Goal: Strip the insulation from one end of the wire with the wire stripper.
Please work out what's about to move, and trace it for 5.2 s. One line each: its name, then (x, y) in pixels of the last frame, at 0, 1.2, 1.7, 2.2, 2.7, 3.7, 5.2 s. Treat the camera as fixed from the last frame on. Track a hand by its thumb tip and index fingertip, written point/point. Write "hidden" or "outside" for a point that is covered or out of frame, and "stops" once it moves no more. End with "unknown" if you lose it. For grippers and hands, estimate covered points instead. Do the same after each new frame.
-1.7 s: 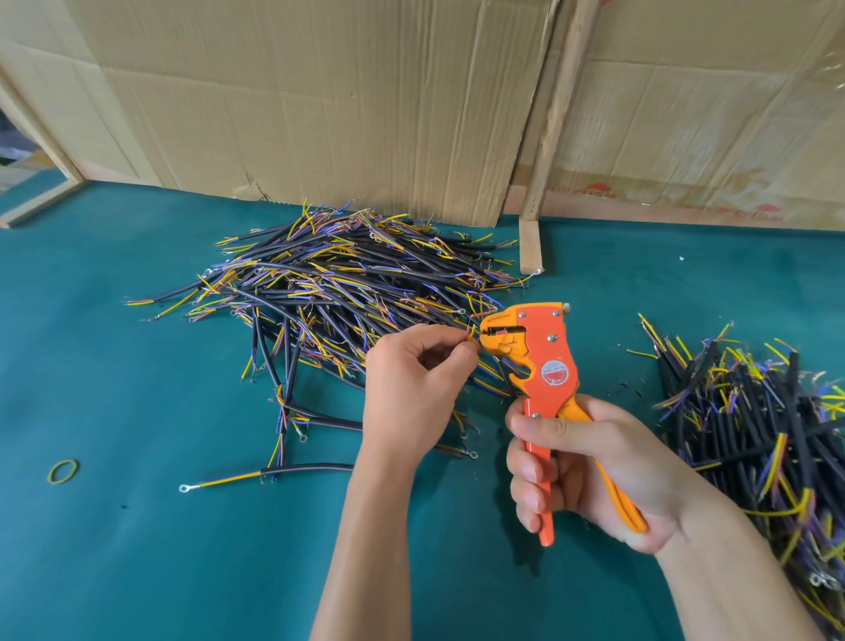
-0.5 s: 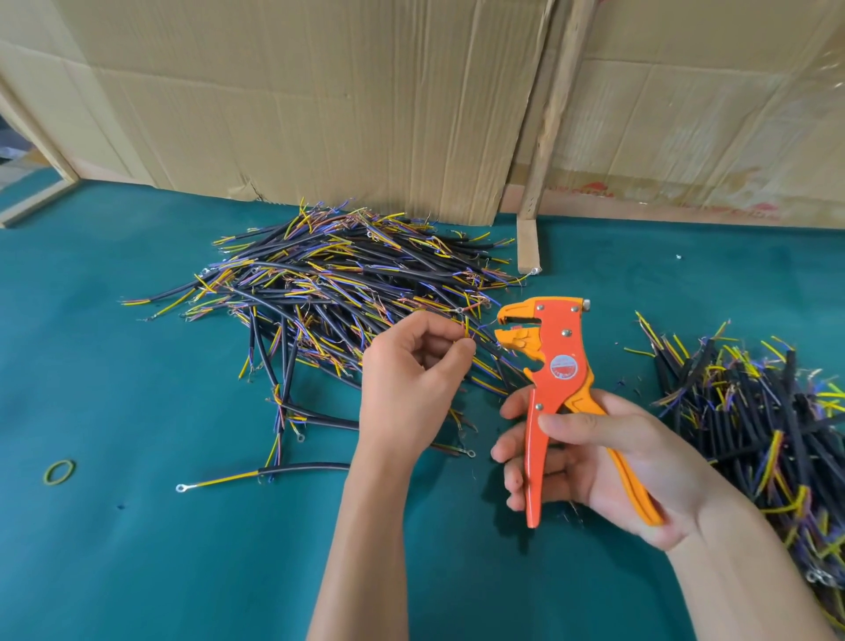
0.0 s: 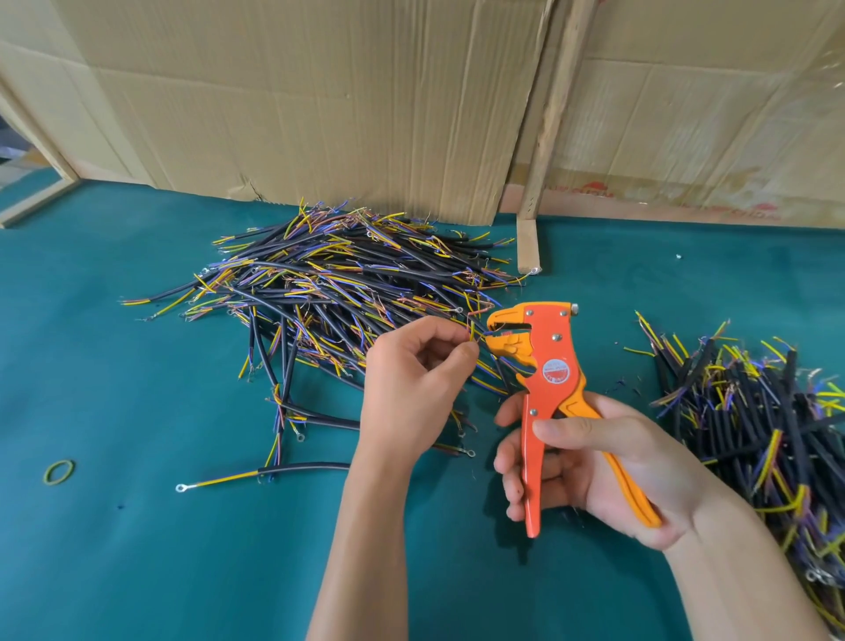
orange wire stripper: (553, 395) (560, 385) (594, 376) (551, 394) (555, 397) (563, 403) (576, 385)
left hand: (471, 344)/(474, 348) (472, 340)/(476, 344) (461, 341)/(464, 332) (472, 330)/(480, 336) (478, 337)/(479, 345) (473, 341)/(478, 348) (470, 336)/(484, 333)
right hand: (520, 435)/(491, 423) (503, 402)/(544, 431) (558, 402)/(529, 391) (520, 441)/(495, 422) unknown

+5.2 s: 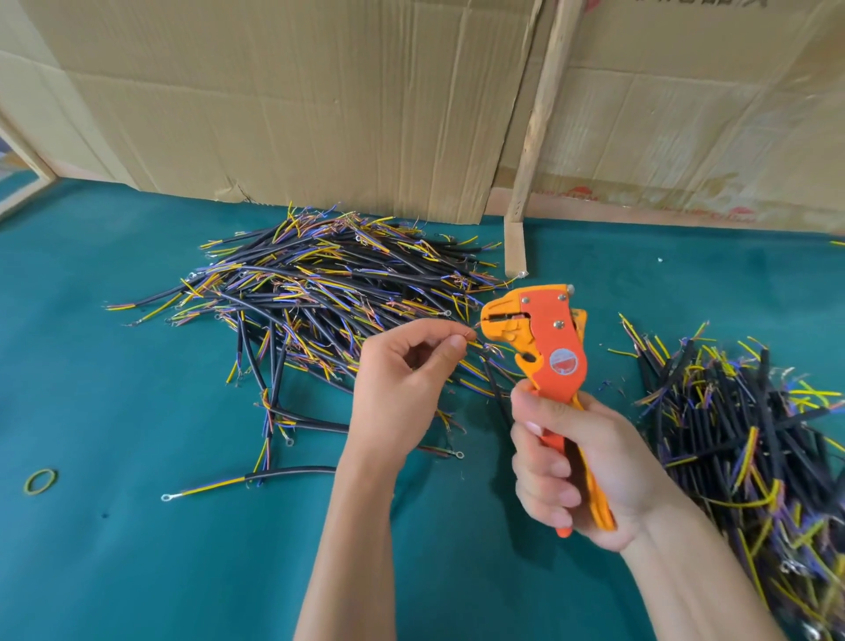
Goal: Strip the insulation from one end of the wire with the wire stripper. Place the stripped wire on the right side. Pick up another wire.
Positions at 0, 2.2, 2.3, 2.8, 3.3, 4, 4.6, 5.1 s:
orange wire stripper: (561, 386) (526, 391) (554, 384) (611, 366) (607, 366) (537, 386) (595, 377) (593, 380)
black wire with colored leads: hidden hidden hidden hidden (361, 345) (336, 353) (523, 412) (518, 416)
black wire with ring terminal: hidden hidden hidden hidden hidden (416, 468) (416, 468) (324, 501)
left hand: (459, 339)/(472, 336) (495, 306)/(506, 290) (391, 311)/(385, 313) (386, 332)/(364, 359) (360, 322)/(358, 333) (354, 362)/(363, 382) (446, 511)/(407, 483) (257, 500)/(266, 509)
right hand: (511, 398)/(539, 426) (478, 433)/(463, 398) (510, 410)/(482, 382) (557, 383)/(550, 357) (561, 388)/(542, 366) (499, 420)/(467, 396) (561, 396)/(502, 367) (564, 394)/(509, 370)

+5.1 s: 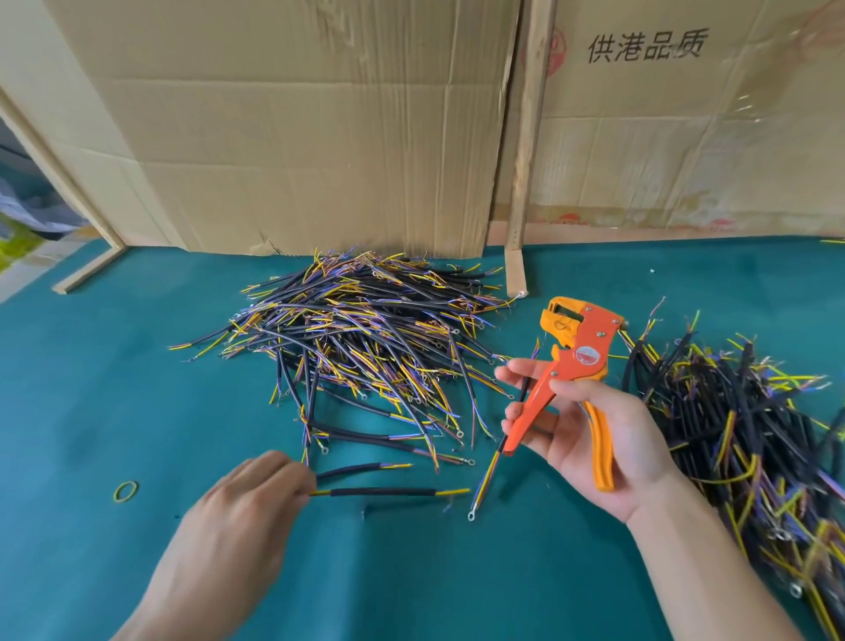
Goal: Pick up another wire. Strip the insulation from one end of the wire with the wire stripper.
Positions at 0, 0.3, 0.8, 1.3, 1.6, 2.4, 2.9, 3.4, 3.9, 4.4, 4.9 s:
orange wire stripper: (577, 377) (573, 379) (572, 380) (574, 378) (593, 368) (599, 360) (578, 362) (559, 366) (550, 371) (533, 382) (537, 381)
black wire with colored leads: (516, 412) (516, 409) (516, 405) (517, 405) (524, 406) (476, 369) (471, 370) (462, 365) (446, 356) (440, 362) (440, 361)
black wire with ring terminal: (323, 474) (362, 466) hidden hidden hidden hidden hidden hidden hidden hidden hidden
left hand: (302, 493)/(309, 503) (346, 496)/(359, 474) (355, 405)/(373, 403) (387, 366)/(391, 369) (517, 354)/(537, 375) (496, 355)/(510, 351) (486, 350)/(498, 344) (493, 341)/(502, 349) (471, 334)/(485, 328) (465, 347)/(461, 344) (468, 346)/(466, 345)
right hand: (552, 389)/(507, 374) (547, 390)/(503, 377) (543, 391)/(503, 377) (547, 390)/(501, 375) (584, 385)/(517, 363) (575, 369)/(532, 343) (549, 376)/(511, 352) (527, 381)/(493, 357) (527, 391)/(489, 386) (512, 403)/(477, 402) (511, 408)/(489, 406)

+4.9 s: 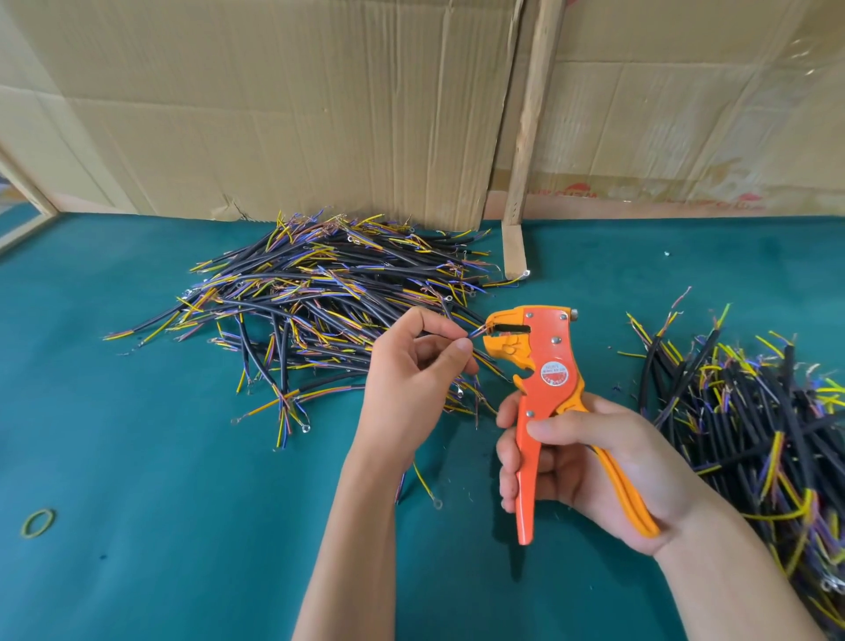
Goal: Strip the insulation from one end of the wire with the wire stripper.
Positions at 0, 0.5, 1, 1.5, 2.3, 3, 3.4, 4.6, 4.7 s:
right hand: (520, 432)/(490, 424) (518, 429)/(499, 427) (546, 438)/(504, 387) (509, 422)/(479, 388) (507, 412)/(507, 413) (509, 425)/(499, 414) (508, 420)/(501, 412) (508, 398)/(495, 406) (520, 414)/(494, 406)

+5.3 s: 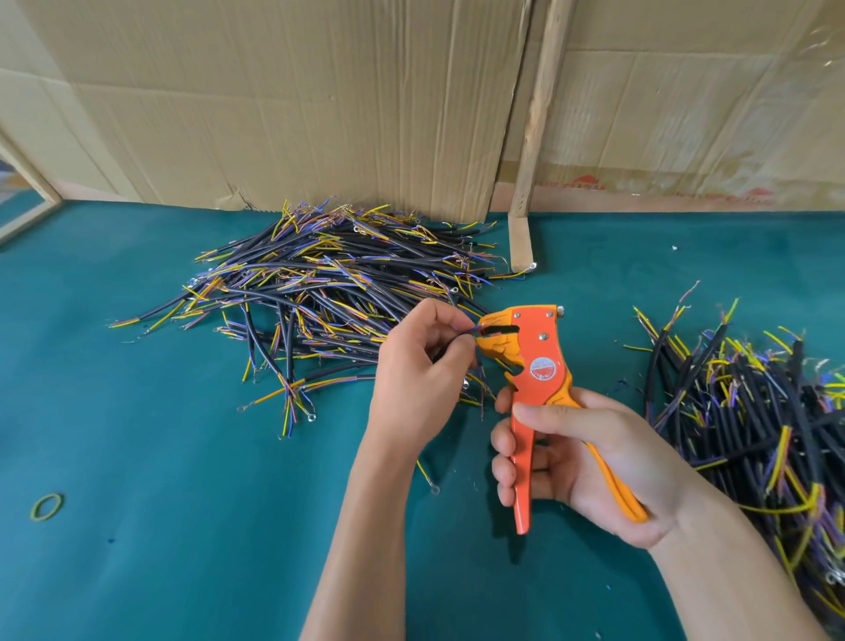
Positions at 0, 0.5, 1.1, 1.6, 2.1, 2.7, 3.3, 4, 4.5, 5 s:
left hand: (461, 341)/(471, 333) (462, 337)/(472, 334) (464, 348)/(470, 342) (465, 359)/(474, 352) stops
right hand: (505, 418)/(488, 407) (506, 421)/(487, 404) (513, 422)/(496, 406) (519, 425)/(501, 413) (525, 436)/(505, 421) (520, 434)/(507, 420) (512, 431)/(512, 423) (513, 432)/(510, 423) (520, 437)/(508, 421) (513, 426)/(520, 429)

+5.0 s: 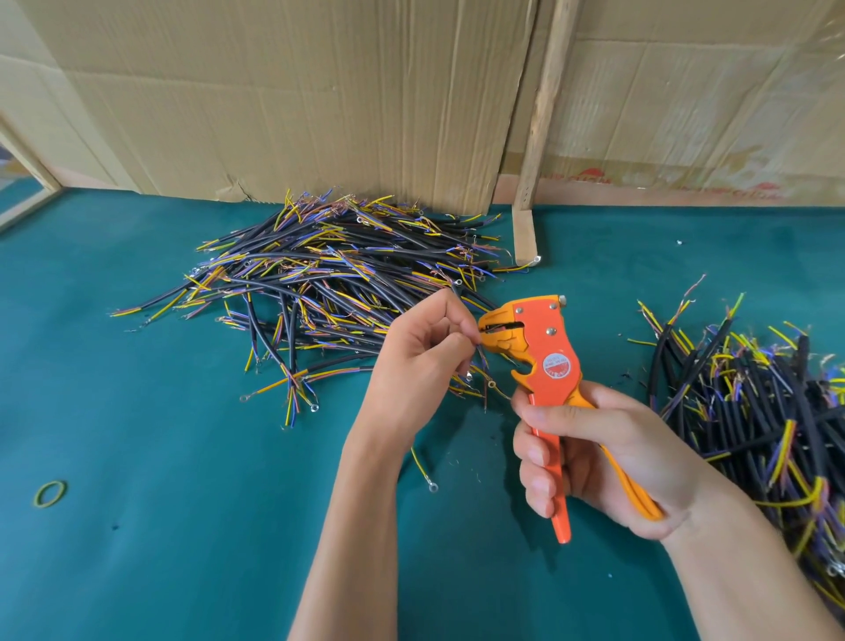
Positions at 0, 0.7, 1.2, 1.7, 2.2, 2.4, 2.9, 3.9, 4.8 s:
orange wire stripper: (554, 390) (556, 389) (560, 380) (569, 377) (546, 386) (546, 385) (546, 385) (563, 376) (605, 429)
left hand: (464, 351)/(477, 345) (464, 350)/(477, 345) (467, 345)/(457, 329) (461, 323)/(460, 314) (473, 337)/(472, 326) (466, 346)/(476, 328) (463, 345)/(468, 318) (466, 350)/(477, 321) unknown
right hand: (518, 418)/(524, 421) (518, 417)/(525, 420) (509, 392)/(553, 433) (534, 412)/(519, 394) (509, 426)/(496, 404) (508, 421)/(500, 404) (503, 416)/(506, 411) (513, 389)/(557, 427) (547, 390)/(520, 366)

